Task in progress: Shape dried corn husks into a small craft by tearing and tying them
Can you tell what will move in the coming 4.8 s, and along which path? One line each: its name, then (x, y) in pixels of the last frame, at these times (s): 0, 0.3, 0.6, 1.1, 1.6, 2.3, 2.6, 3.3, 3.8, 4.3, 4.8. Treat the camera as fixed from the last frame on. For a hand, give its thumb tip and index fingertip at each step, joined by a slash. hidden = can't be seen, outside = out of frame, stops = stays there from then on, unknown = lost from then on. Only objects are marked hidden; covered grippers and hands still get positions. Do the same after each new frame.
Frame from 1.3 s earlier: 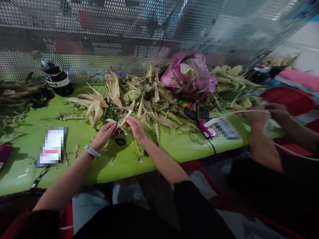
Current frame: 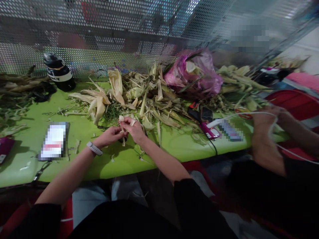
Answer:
pale knotted corn husk strips: (124, 126) (122, 124) (123, 124) (117, 119) (116, 120) (115, 121) (119, 124) (123, 125) (121, 125) (117, 120) (116, 120)
left hand: (128, 134)/(125, 138) (124, 126)/(124, 130) (126, 128)/(125, 133) (118, 119)/(122, 118) (118, 119)/(119, 118) (118, 120)/(117, 120) (123, 128)/(120, 129) (128, 133)/(124, 137) (125, 127)/(124, 131) (118, 119)/(122, 120) (118, 120)/(119, 121)
right hand: (119, 122)/(119, 123) (124, 117)/(128, 126) (125, 114)/(128, 125) (115, 129)/(117, 132) (112, 134)/(117, 137) (115, 130)/(120, 135) (120, 125)/(122, 127) (122, 119)/(123, 124) (121, 121)/(127, 127) (140, 108)/(140, 113) (114, 132)/(120, 136)

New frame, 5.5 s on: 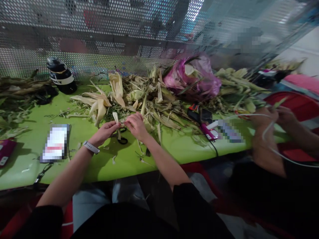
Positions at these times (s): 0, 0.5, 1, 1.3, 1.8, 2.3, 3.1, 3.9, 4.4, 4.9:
pale knotted corn husk strips: (120, 123) (123, 128) (124, 124) (125, 121) (123, 125) (123, 130) (121, 128) (119, 120) (115, 121) (117, 125)
left hand: (122, 124)/(123, 128) (126, 135)/(123, 139) (123, 125)/(121, 127) (113, 116)/(114, 118) (124, 126)/(126, 128) unknown
right hand: (123, 123)/(124, 125) (123, 123)/(127, 132) (126, 119)/(127, 125) (130, 115)/(128, 120) (125, 119)/(129, 128) (126, 121)/(121, 124) (125, 122)/(131, 129) (128, 119)/(127, 123) (120, 128)/(121, 130) (120, 129)/(120, 129)

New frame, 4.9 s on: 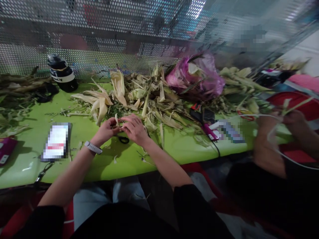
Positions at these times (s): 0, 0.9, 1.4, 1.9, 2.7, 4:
right hand: (121, 128)/(121, 128) (125, 122)/(127, 124) (125, 121)/(126, 124) (123, 125)/(122, 124) (125, 122)/(125, 124) (126, 121)/(127, 124)

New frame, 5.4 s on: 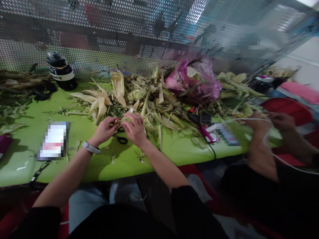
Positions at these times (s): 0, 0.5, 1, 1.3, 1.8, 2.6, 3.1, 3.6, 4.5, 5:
left hand: (120, 125)/(121, 120) (122, 125)/(124, 121) (121, 125)/(121, 124) (118, 120)/(117, 118) (115, 117)/(117, 113) (118, 119)/(118, 119) (120, 119)/(117, 121) (120, 119)/(120, 120) (123, 124)/(124, 128) (119, 118)/(119, 118)
right hand: (122, 125)/(121, 125) (123, 123)/(125, 125) (124, 124)/(124, 126) (123, 126)/(122, 126) (127, 124)/(126, 121) (120, 128)/(123, 124) (122, 128)/(121, 119) (119, 130)/(118, 127) (126, 121)/(128, 123) (116, 133)/(118, 132)

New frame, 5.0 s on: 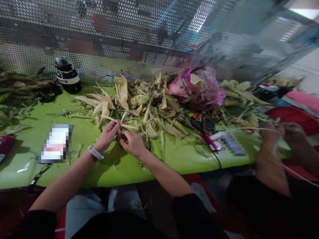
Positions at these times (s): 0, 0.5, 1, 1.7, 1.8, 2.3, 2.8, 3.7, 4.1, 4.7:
right hand: (119, 138)/(121, 136) (123, 133)/(120, 129) (126, 130)/(126, 130) (127, 129)/(127, 129) (127, 129)/(127, 129) (122, 135)/(121, 132) (124, 134)/(119, 129) (122, 136)/(120, 135) (127, 129)/(127, 129) (126, 129)/(128, 122)

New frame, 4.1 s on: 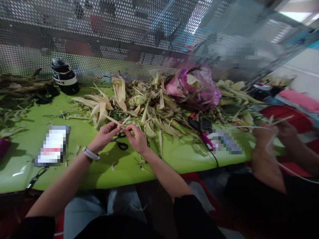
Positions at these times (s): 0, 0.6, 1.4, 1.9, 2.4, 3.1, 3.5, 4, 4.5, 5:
left hand: (123, 128)/(124, 125) (123, 128)/(121, 125) (122, 134)/(123, 136) (125, 134)/(127, 131) (125, 132)/(125, 126) (120, 127)/(119, 125) (121, 126)/(119, 125) (120, 124)/(117, 126) (119, 125)/(116, 126) (122, 130)/(124, 132)
right hand: (125, 130)/(125, 130) (124, 130)/(126, 123) (124, 129)/(125, 130) (125, 127)/(128, 130) (126, 127)/(126, 130) (119, 134)/(127, 123) (120, 132)/(125, 128) (123, 130)/(127, 123) (122, 132)/(120, 132) (125, 130)/(124, 131)

